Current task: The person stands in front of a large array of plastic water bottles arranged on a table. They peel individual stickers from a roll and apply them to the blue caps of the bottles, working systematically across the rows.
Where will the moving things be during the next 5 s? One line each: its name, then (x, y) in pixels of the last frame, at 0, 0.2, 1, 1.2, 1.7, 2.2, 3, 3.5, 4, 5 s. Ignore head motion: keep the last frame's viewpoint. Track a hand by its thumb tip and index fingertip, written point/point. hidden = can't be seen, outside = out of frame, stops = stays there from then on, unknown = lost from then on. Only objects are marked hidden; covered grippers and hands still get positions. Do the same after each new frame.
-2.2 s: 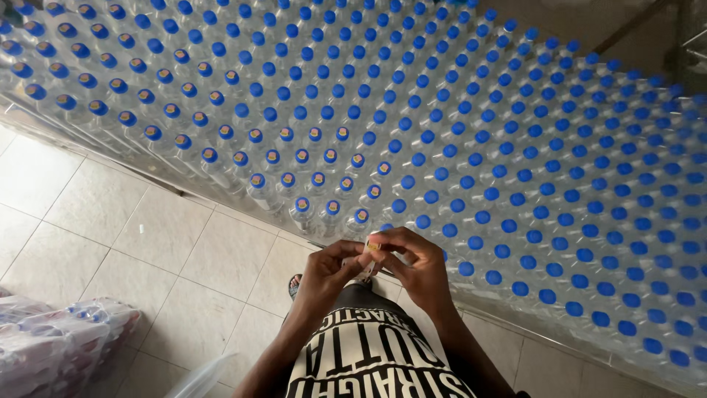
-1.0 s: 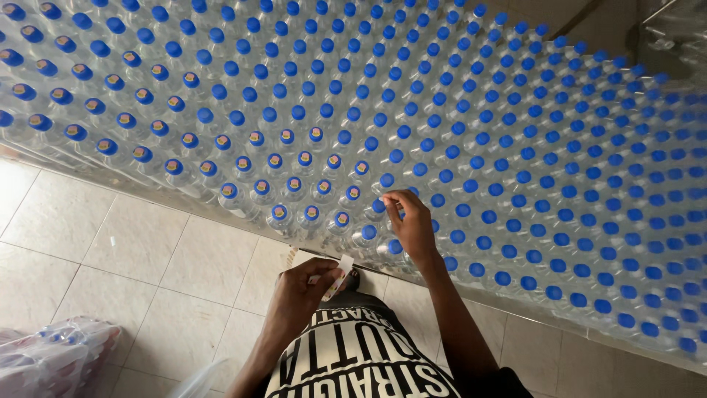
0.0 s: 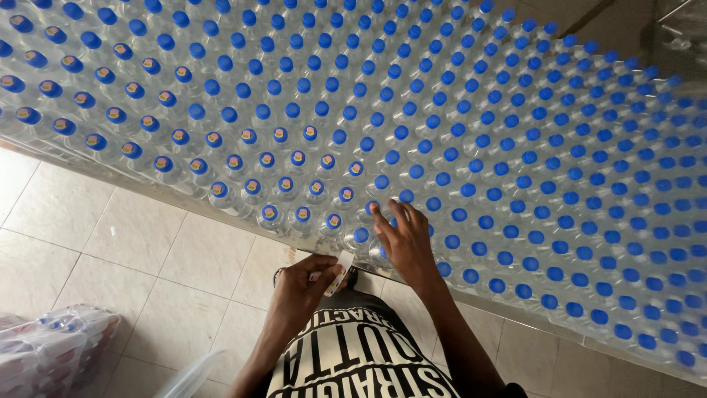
white sticker backing strip: (339, 273) (344, 267) (355, 267) (330, 259) (230, 272) (151, 267) (118, 250) (115, 234) (111, 221) (113, 211)
small orange sticker: (372, 207) (351, 193) stops
small orange sticker: hidden hidden hidden hidden hidden (142, 250) (90, 237) (173, 131) (184, 131) (138, 135)
left hand: (340, 268)/(343, 268) (345, 264)/(346, 261) (366, 259)/(363, 242) (335, 253)/(337, 246) (235, 265)/(243, 261) (150, 255)/(166, 250) (126, 249)/(135, 239) (102, 243)/(122, 235) (98, 234)/(119, 226) (102, 216)/(114, 209)
right hand: (378, 228)/(371, 205) (386, 228)/(380, 210) (362, 255)/(362, 242) (339, 250)/(335, 238) (233, 264)/(232, 258) (162, 245)/(163, 249) (116, 236)/(114, 238) (176, 134)/(181, 130) (187, 132)/(193, 129) (129, 213)/(126, 203)

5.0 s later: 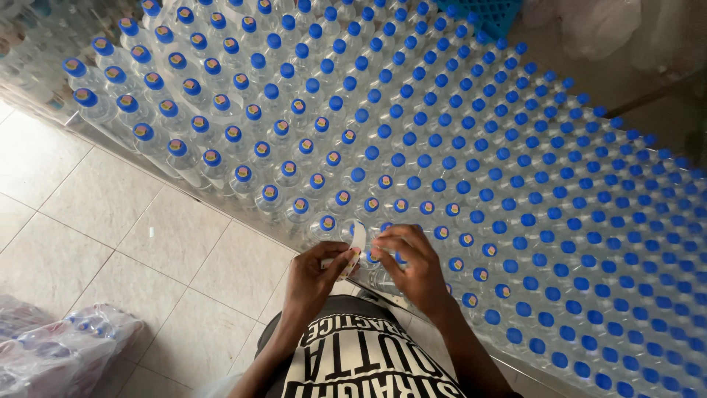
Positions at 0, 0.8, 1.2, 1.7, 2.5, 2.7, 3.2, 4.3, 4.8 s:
white sticker backing strip: (356, 248) (356, 258) (357, 264) (355, 252) (340, 256) (341, 255) (347, 251) (353, 262) (351, 256)
small orange sticker: hidden hidden (360, 254) (365, 216) (376, 144) (374, 149) stops
small orange sticker: hidden hidden hidden hidden hidden hidden hidden (357, 253) (365, 228)
left hand: (352, 252)/(350, 245) (363, 258)/(361, 249) (365, 263)/(363, 256) (355, 262)/(353, 256) (340, 264)/(340, 260) (341, 263)/(340, 258) (347, 260)/(346, 256) (356, 261)/(359, 256) (348, 264)/(353, 257)
right hand: (371, 252)/(372, 242) (365, 258)/(361, 246) (361, 266)/(358, 254) (369, 216)/(366, 216) (377, 146)/(375, 143) (375, 152)/(372, 146) (378, 174)/(373, 154) (360, 259)/(357, 256) (369, 228)/(365, 229)

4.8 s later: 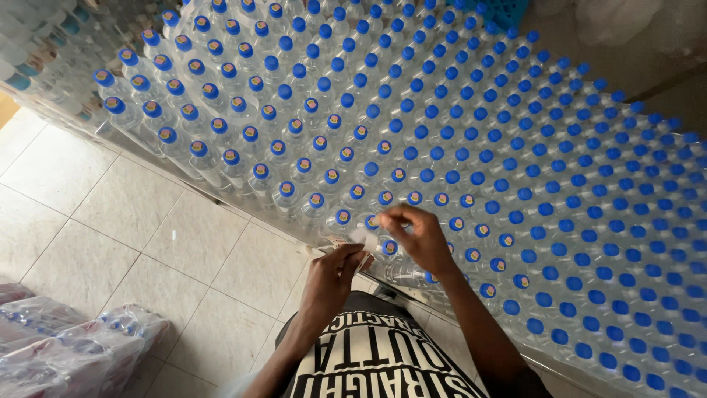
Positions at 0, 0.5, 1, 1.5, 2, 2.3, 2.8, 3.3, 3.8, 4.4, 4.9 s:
white sticker backing strip: (365, 247) (360, 250) (359, 248) (359, 247) (360, 238) (367, 236) (369, 253) (388, 263) (378, 254) (380, 250) (386, 239)
small orange sticker: (378, 219) (375, 159) (373, 165) stops
small orange sticker: hidden hidden hidden hidden hidden hidden (379, 246) (401, 253) (436, 170) stops
left hand: (362, 255)/(367, 248) (357, 260)/(363, 254) (356, 257)/(362, 250) (358, 255)/(362, 247) (361, 244)/(362, 241) (368, 239)/(369, 241) (377, 254)/(382, 254) (384, 265)/(394, 262) (378, 263)/(380, 261) (378, 260)/(381, 256) (389, 246)/(383, 246)
right hand: (381, 219)/(377, 220) (377, 160)/(376, 157) (374, 165)/(371, 163) (382, 183)/(374, 176) (377, 215)/(381, 215) (394, 241)/(383, 235) (383, 254)/(381, 248) (400, 253)/(397, 251) (436, 172)/(435, 167) (433, 186)/(427, 170) (402, 251)/(405, 242)

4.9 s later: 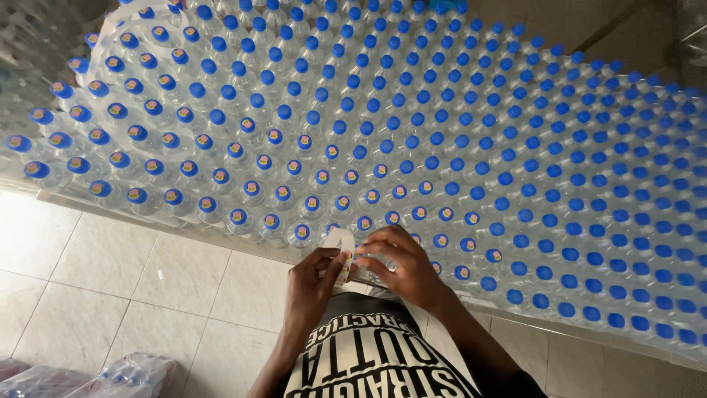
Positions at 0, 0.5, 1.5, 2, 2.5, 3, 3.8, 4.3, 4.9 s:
white sticker backing strip: (344, 250) (342, 257) (323, 261) (325, 256) (329, 247) (333, 254) (349, 257) (347, 256) (365, 243)
small orange sticker: hidden (353, 256) (362, 147) stops
small orange sticker: hidden hidden hidden hidden hidden (344, 253) (405, 172) (409, 160) (410, 164)
left hand: (346, 257)/(343, 257) (351, 266)/(355, 262) (327, 278)/(332, 271) (333, 272)/(337, 268) (335, 259)/(334, 252) (341, 260)/(350, 263) (348, 277)/(352, 273) (345, 277)/(347, 273) (365, 260)/(366, 258)
right hand: (358, 261)/(359, 251) (355, 268)/(353, 256) (362, 148)/(361, 146) (361, 158)/(355, 148) (358, 218)/(356, 209) (347, 269)/(344, 252) (408, 174)/(405, 170) (410, 164)/(409, 157) (417, 194)/(412, 171)

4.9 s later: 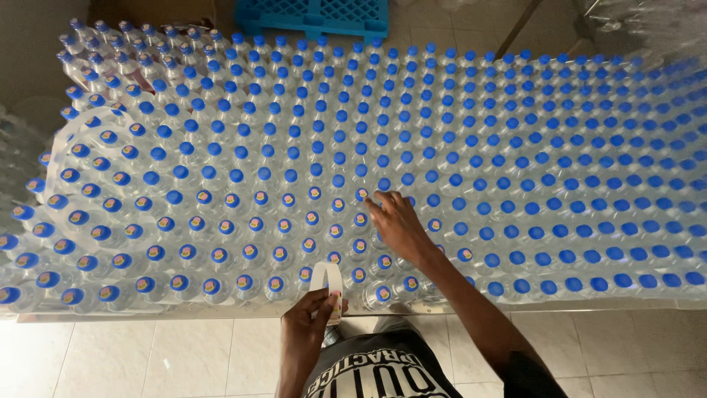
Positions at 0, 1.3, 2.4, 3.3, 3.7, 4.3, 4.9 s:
white sticker backing strip: (331, 281) (404, 259) (371, 240) (376, 255) (376, 257) (374, 245) (372, 242)
small orange sticker: hidden (430, 209) (410, 204) stops
small orange sticker: hidden hidden hidden (396, 251) (392, 251) (393, 177) (386, 185)
left hand: (334, 297)/(338, 295) (406, 278)/(410, 277) (376, 253)/(373, 248) (390, 262)/(395, 258) (386, 262)/(391, 256) (373, 267)/(374, 258) (371, 267)/(372, 258)
right hand: (376, 219)/(365, 200) (436, 212)/(431, 209) (421, 228)/(415, 215) (403, 250)/(395, 251) (398, 252)/(389, 251) (395, 176)/(391, 176) (386, 186)/(383, 182)

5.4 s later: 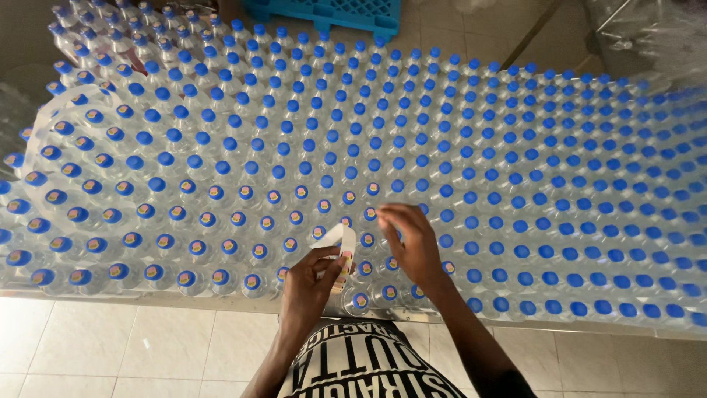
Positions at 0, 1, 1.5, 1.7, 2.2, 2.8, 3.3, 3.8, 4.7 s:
white sticker backing strip: (344, 243) (322, 267) (325, 260) (326, 254) (313, 252) (318, 248) (325, 248) (321, 250) (330, 255)
small orange sticker: hidden (338, 263) (338, 238) (336, 184) (326, 179) stops
small orange sticker: hidden hidden hidden hidden hidden hidden hidden (327, 255) (351, 209)
left hand: (344, 262)/(341, 251) (339, 272)/(343, 265) (329, 273)/(334, 267) (324, 274)/(328, 269) (313, 276)/(316, 272) (319, 270)/(322, 266) (327, 269)/(330, 268) (325, 257)/(333, 256) (336, 269)/(339, 266)
right hand: (380, 223)/(377, 210) (345, 276)/(339, 262) (342, 236)/(339, 237) (338, 188)/(338, 184) (327, 179)/(325, 175) (333, 201)/(325, 182) (337, 201)/(329, 185) (333, 269)/(330, 254) (356, 210)/(353, 209)

